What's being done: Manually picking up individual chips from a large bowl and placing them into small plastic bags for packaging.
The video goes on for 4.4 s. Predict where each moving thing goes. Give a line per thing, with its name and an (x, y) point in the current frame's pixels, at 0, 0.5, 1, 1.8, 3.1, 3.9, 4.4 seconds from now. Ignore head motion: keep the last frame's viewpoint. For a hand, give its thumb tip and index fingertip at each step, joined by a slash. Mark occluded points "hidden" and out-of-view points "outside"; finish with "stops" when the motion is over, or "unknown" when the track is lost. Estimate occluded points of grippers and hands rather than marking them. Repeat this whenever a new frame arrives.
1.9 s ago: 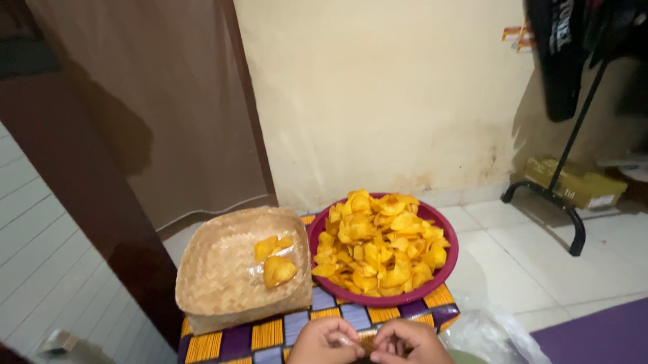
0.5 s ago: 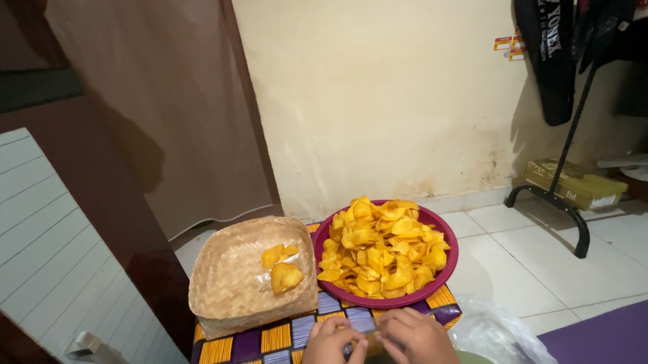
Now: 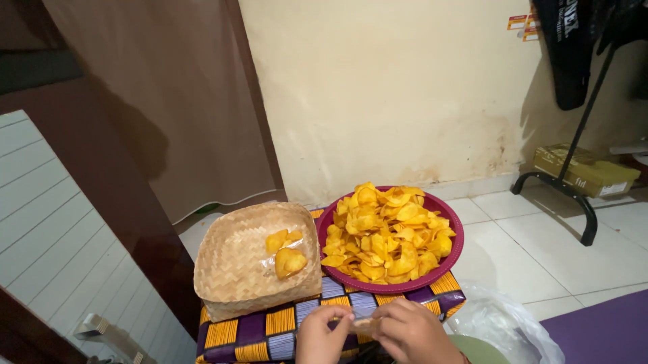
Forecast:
small clear plastic bag: (364, 326) (358, 306) (366, 289) (348, 255) (345, 258) stops
yellow chip: hidden hidden hidden (373, 193) (348, 243) hidden hidden
left hand: (348, 320)/(349, 322) (339, 303)/(351, 298) (345, 287)/(351, 282) (333, 247)/(340, 237) (336, 241)/(340, 224) stops
right hand: (378, 338)/(381, 335) (401, 260)/(405, 248) (402, 257)/(407, 238) (398, 186)/(396, 175) (359, 229)/(350, 232) (373, 235)/(368, 216) (365, 211)/(368, 201)

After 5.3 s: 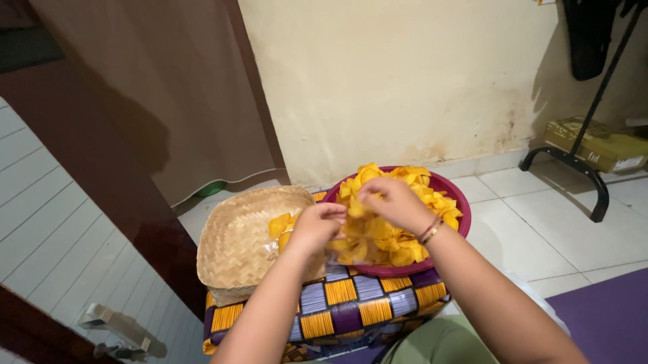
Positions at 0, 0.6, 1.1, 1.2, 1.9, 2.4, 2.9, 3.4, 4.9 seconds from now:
small clear plastic bag: (350, 243) (350, 240) (353, 243) (353, 245) (351, 245) (350, 246) (348, 246) (348, 251) (332, 240)
yellow chip: hidden hidden (374, 201) (358, 209) hidden hidden hidden hidden hidden
left hand: (338, 229)/(343, 210) (335, 222)/(333, 206) (338, 230)/(340, 210) (339, 230)/(343, 211) (336, 232)/(340, 211) (335, 233)/(337, 213) (335, 232)/(337, 213) (341, 236)/(344, 218) (323, 255)/(319, 236)
right hand: (363, 199)/(359, 197) (390, 246)/(390, 243) (379, 195)/(379, 186) (367, 204)/(366, 197) (392, 215)/(391, 216) (398, 221)/(400, 222) (398, 217)/(400, 216) (344, 237)/(345, 234) (380, 253)/(388, 245)

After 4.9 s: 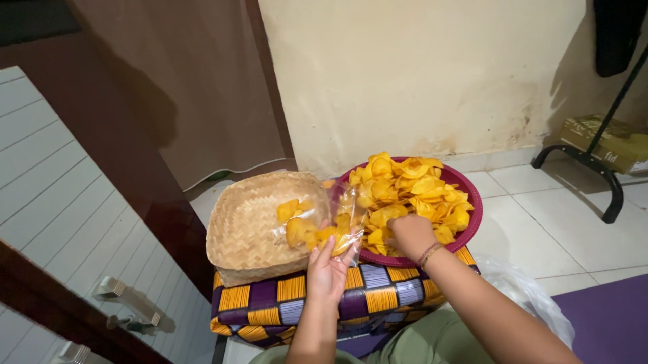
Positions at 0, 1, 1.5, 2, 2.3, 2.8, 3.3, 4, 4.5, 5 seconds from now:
small clear plastic bag: (341, 224) (349, 233) (344, 227) (344, 230) (348, 231) (353, 237) (356, 223) (371, 250) (371, 260) (367, 237)
yellow chip: hidden hidden hidden hidden (384, 190) (351, 204) hidden hidden hidden hidden
left hand: (332, 239)/(328, 221) (342, 248)/(337, 239) (338, 244)/(339, 237) (337, 247)/(337, 237) (342, 249)/(343, 241) (348, 253)/(343, 247) (344, 247)/(338, 222) (337, 233)/(339, 229) (328, 244)/(331, 243) (342, 254)/(345, 252)
right hand: (387, 241)/(396, 233) (360, 199)/(354, 195) (399, 228)/(392, 224) (396, 223)/(401, 223) (395, 178)/(394, 175) (360, 198)/(355, 197) (382, 200)/(365, 202) (390, 218)/(379, 215) (395, 228)/(383, 226) (387, 226)/(378, 224)

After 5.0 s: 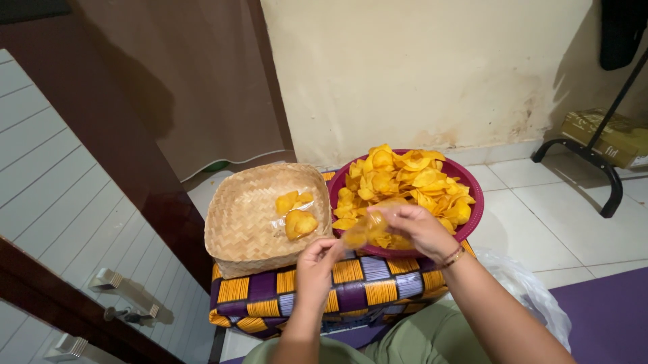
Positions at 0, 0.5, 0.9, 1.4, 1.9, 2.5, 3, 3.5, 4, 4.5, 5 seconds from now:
small clear plastic bag: (367, 229) (306, 197) (296, 228) (307, 217) stops
small clear plastic bag: hidden hidden hidden hidden hidden hidden (500, 267) (401, 231) (397, 247) (391, 233) (397, 211)
left hand: (342, 247)/(345, 244) (358, 269)/(350, 280) (354, 271)/(348, 280) (354, 269)/(346, 280) (354, 265)/(348, 275) (354, 264)/(351, 273) (351, 266)/(350, 272) (384, 263)/(385, 237) (350, 245)/(364, 225) (383, 249)/(373, 236) (416, 263)/(414, 229)
right hand: (388, 218)/(378, 215) (332, 182)/(331, 180) (299, 206)/(299, 196) (513, 225)/(523, 212) (471, 278)/(482, 278) (480, 269)/(488, 274) (516, 242)/(516, 239) (434, 240)/(429, 233) (426, 246)/(426, 248) (436, 237)/(431, 228) (407, 241)/(409, 212)

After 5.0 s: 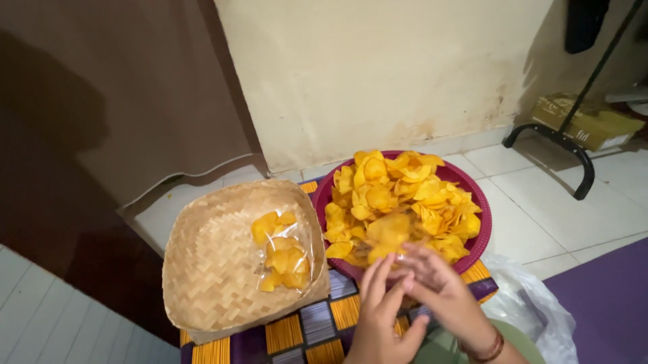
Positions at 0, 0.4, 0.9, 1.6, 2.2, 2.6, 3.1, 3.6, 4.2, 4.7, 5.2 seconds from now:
small clear plastic bag: (390, 248) (372, 276) (375, 280) (368, 283) (369, 287) (359, 290) (334, 248) (324, 257) (343, 263) (354, 278) (318, 258)
large yellow chip: hidden hidden hidden (373, 248) (369, 285) (358, 309) (324, 278) (321, 277) (336, 286) (352, 294) (324, 282)
yellow chip: hidden hidden hidden hidden hidden hidden hidden hidden (353, 220) (332, 264) (298, 267)
left hand: (423, 318)/(415, 273) (371, 301)/(362, 278) (358, 293)/(348, 269) (369, 307)/(357, 288) (369, 308)/(360, 285) (353, 299)/(346, 277) (339, 288)/(335, 255) (331, 289)/(323, 255) (348, 299)/(334, 257) (349, 291)/(349, 268) (317, 283)/(316, 253)
right hand: (406, 285)/(403, 244) (401, 278)/(389, 252) (405, 235)/(403, 214) (399, 229)/(392, 230) (382, 256)/(372, 259) (375, 295)/(375, 286) (388, 211)/(380, 192) (388, 253)/(388, 248) (375, 214)/(370, 213) (344, 251)/(344, 245) (383, 192)/(375, 192)

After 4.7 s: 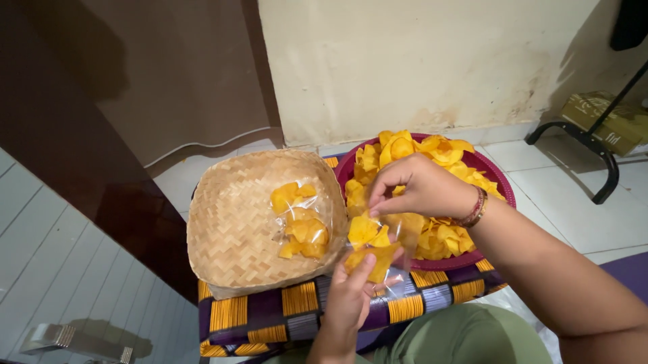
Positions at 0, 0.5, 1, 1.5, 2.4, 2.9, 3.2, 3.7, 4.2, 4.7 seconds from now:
small clear plastic bag: (377, 248) (344, 224) (339, 228) (341, 227) (356, 226) (346, 229) (349, 229) (369, 231) (361, 225) (358, 227)
large yellow chip: (373, 262) (349, 247) (345, 251) (345, 251) (353, 255) (346, 257) (348, 256) (366, 259) (358, 254) (355, 257)
yellow chip: (362, 229) (324, 230) (317, 233) (319, 235) (338, 237) (324, 241) (329, 239) (352, 240) (343, 236) (338, 239)
yellow chip: hidden hidden hidden (418, 197) (370, 218) (360, 221) (364, 221) (386, 227) (376, 221) (370, 224)
left hand: (371, 259)/(372, 238) (343, 247)/(342, 219) (336, 251)/(332, 221) (339, 251)/(337, 222) (354, 251)/(359, 239) (340, 254)/(344, 257) (344, 254)/(336, 231) (365, 257)/(373, 246) (357, 252)/(363, 250) (351, 254)/(356, 248)
right hand: (376, 217)/(377, 211) (417, 163)/(409, 163) (445, 239)/(421, 235) (431, 202)/(427, 197) (421, 180)/(404, 183) (410, 249)/(407, 237) (418, 230)/(414, 230) (390, 208)/(383, 205) (423, 217)/(415, 213) (410, 253)/(411, 238)

